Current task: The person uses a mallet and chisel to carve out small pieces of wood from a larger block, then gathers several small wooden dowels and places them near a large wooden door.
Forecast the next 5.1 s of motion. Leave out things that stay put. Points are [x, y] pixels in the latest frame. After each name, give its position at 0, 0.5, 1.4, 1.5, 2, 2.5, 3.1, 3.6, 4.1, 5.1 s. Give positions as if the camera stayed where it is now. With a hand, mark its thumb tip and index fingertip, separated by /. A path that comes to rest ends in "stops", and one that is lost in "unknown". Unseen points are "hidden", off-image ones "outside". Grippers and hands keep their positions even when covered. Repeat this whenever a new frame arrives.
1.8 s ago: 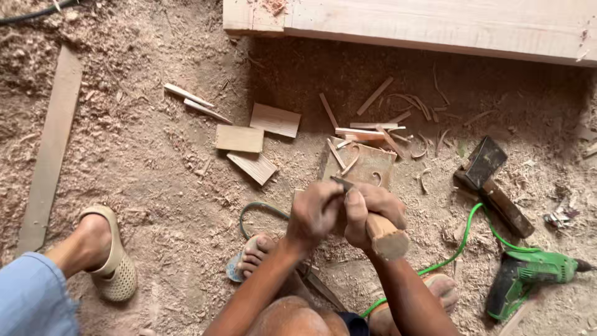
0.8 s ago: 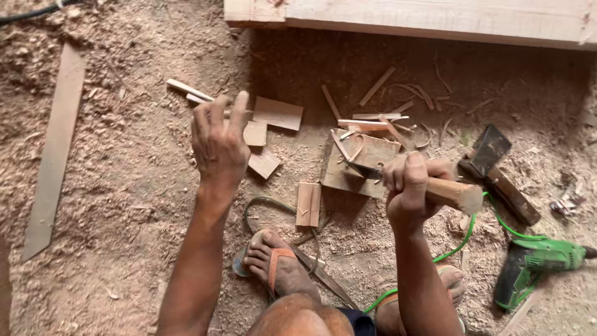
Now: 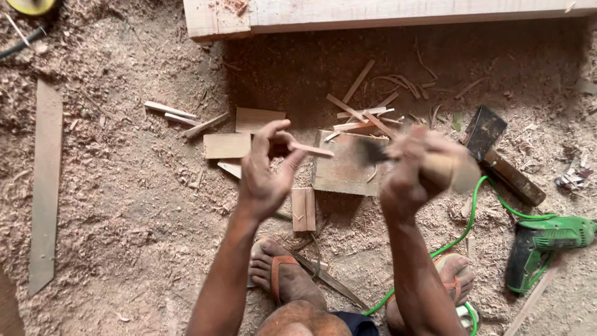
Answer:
wide chisel with wooden handle: [415, 161] [411, 226] [382, 221] [405, 192] [398, 178] [379, 224] [398, 174] [389, 233] [387, 219] [368, 228]
small wooden dowel: [312, 149] [333, 182] [337, 189] [334, 191] [330, 189] [328, 178] [327, 190] [338, 174] [331, 183] [325, 181]
left hand: [301, 153]/[287, 126] [337, 204]/[334, 199] [337, 203]/[339, 199] [336, 206]/[340, 202] [333, 212]/[335, 207] [338, 203]/[338, 197] [340, 208]/[333, 206] [342, 201]/[337, 203] [337, 199]/[335, 195] [336, 202]/[332, 195]
right hand: [416, 137]/[421, 148] [406, 225]/[408, 231] [368, 193]/[366, 205] [382, 172]/[384, 182] [396, 149]/[401, 158] [381, 227]/[388, 241] [389, 149]/[393, 164] [392, 235]/[392, 240] [377, 192]/[378, 208] [353, 204]/[356, 213]

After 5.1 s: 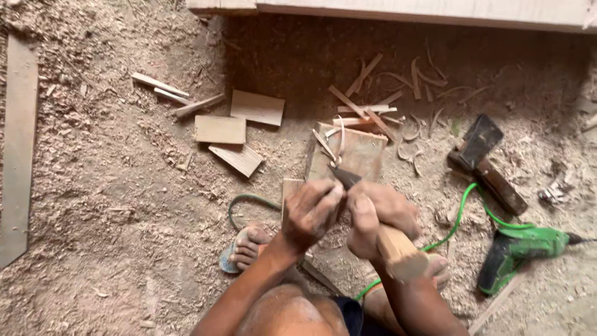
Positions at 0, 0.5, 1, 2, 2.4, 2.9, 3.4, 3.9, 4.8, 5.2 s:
wide chisel with wooden handle: [378, 226] [382, 243] [392, 186] [404, 192] [454, 168] [463, 189] [432, 227] [413, 239] [412, 258] [423, 252]
small wooden dowel: [335, 174] [337, 179] [290, 143] [185, 62] stops
small wooden dowel: [348, 102] [348, 102] [348, 102] [358, 128] [345, 148] [361, 165] [366, 168] [366, 178] [352, 176] [358, 175]
left hand: [341, 195]/[338, 188] [335, 198]/[336, 191] [225, 129]/[224, 117] [319, 130]/[321, 120] [317, 152]/[313, 142] [339, 170]/[332, 155] [340, 191]/[346, 186] [351, 214]/[360, 201] [353, 203]/[351, 199] [353, 200]/[352, 195]
right hand: [364, 200]/[367, 210] [365, 204]/[370, 217] [380, 165]/[382, 178] [400, 177]/[403, 186] [471, 150]/[468, 159] [476, 164]/[469, 179] [413, 220]/[422, 223] [393, 228]/[391, 228] [393, 224]/[388, 224] [380, 195]/[376, 192]

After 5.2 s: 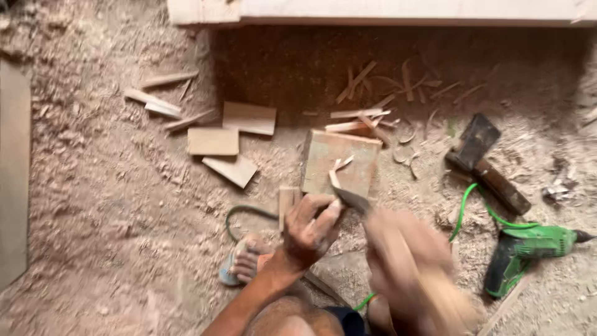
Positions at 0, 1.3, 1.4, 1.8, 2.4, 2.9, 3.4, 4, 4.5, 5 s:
wide chisel with wooden handle: [406, 257] [399, 261] [363, 215] [387, 268] [358, 220] [350, 221] [356, 143] [278, 117] [239, 58] [261, 50]
small wooden dowel: [335, 182] [330, 174] [334, 182] [331, 176] [329, 188] [253, 149] [189, 117] hidden hidden hidden
bunch of wooden dowels: [155, 104] [155, 104] [155, 104] [155, 104] [155, 104] [155, 104] [155, 104] [171, 96] [180, 116] [141, 136]
flat wooden wedges: [229, 143] [229, 143] [229, 143] [229, 143] [229, 143] [229, 143] [229, 143] [229, 143] [229, 143] [218, 131]
left hand: [340, 207]/[339, 201] [337, 198]/[333, 193] [338, 202]/[334, 197] [338, 204]/[335, 199] [338, 208]/[331, 200] [331, 180]/[329, 175] [193, 123]/[195, 123] [170, 92]/[170, 72] [183, 117]/[175, 102] [154, 140]/[156, 141]
right hand: [362, 201]/[358, 198] [364, 169]/[365, 183] [366, 167]/[365, 183] [356, 187]/[353, 203] [342, 199]/[343, 208] [347, 184]/[347, 189] [334, 129]/[336, 138] [306, 129]/[315, 126] [264, 93]/[267, 71] [224, 160]/[226, 119]

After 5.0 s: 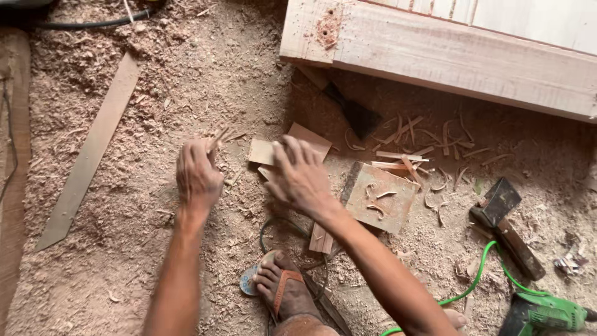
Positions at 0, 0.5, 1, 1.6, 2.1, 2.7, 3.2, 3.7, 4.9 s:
bunch of wooden dowels: [215, 143] [259, 184] [251, 185] [236, 183] [229, 186] [273, 195] [327, 225] [315, 258] [308, 248]
flat wooden wedges: [282, 152] [301, 143] [278, 155] [316, 124] outside hidden hidden hidden hidden
bunch of thin wood offcuts: [401, 162] [401, 162] [401, 162] [401, 162] [401, 162] [401, 162] [401, 162] [408, 144] [531, 114]
left hand: [209, 147]/[209, 149] [251, 192]/[249, 186] [253, 189]/[253, 192] [238, 191]/[234, 188] [239, 188]/[236, 188] [266, 187]/[269, 194] [317, 218]/[312, 221] [307, 250]/[304, 244] [301, 251]/[299, 246]
right hand: [267, 179]/[280, 142] [308, 147]/[309, 118] [263, 177]/[278, 141] [290, 151]/[297, 126] outside [435, 165]/[443, 141] [423, 113]/[404, 108] [412, 110]/[401, 106] [491, 95]/[477, 79]

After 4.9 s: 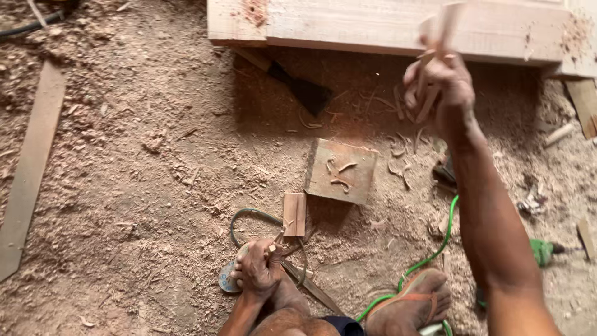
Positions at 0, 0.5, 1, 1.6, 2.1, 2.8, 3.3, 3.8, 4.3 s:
wide chisel with wooden handle: [283, 77] [283, 77] [283, 77] [283, 77] [283, 77] [162, 146] [57, 253] stops
bunch of wooden dowels: [277, 245] [282, 244] [283, 236] [255, 222] [273, 184] [320, 220] [222, 173] [244, 157] [223, 176]
bunch of thin wood offcuts: [434, 65] [191, 114] hidden hidden hidden hidden hidden hidden hidden
small wooden dowel: hidden hidden hidden hidden hidden hidden hidden [240, 140] [276, 51]
left hand: [277, 250]/[275, 246] [285, 246]/[281, 240] [277, 245]/[279, 239] [272, 224]/[265, 231] [288, 189]/[293, 188] [316, 257]/[333, 241] [222, 181]/[236, 171] [255, 168]/[265, 177] [231, 174]/[249, 178]
right hand: [422, 64]/[408, 51] [251, 104]/[258, 121] unknown

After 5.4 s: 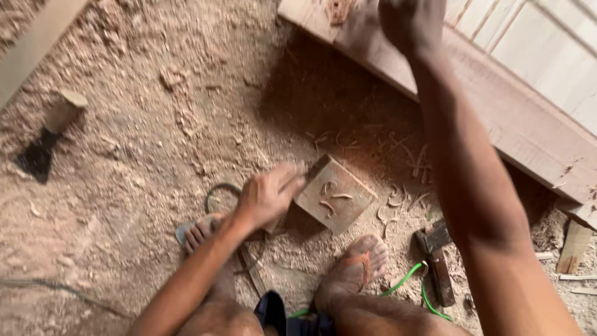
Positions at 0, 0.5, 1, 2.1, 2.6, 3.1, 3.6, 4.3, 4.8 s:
hatchet with dark head: [437, 259] [437, 259] [437, 259] [437, 259] [437, 259] [453, 267] [426, 43] [424, 64] outside
square wooden block: [334, 194] [334, 194] [279, 144] hidden hidden hidden hidden hidden hidden
bunch of wooden dowels: [294, 180] [308, 167] [213, 200] [374, 171] [374, 94] outside outside outside outside
left hand: [301, 182]/[299, 171] [310, 176]/[311, 153] [239, 203]/[245, 176] [376, 193]/[384, 187] [370, 110]/[369, 114] outside outside outside outside/[326, 1]

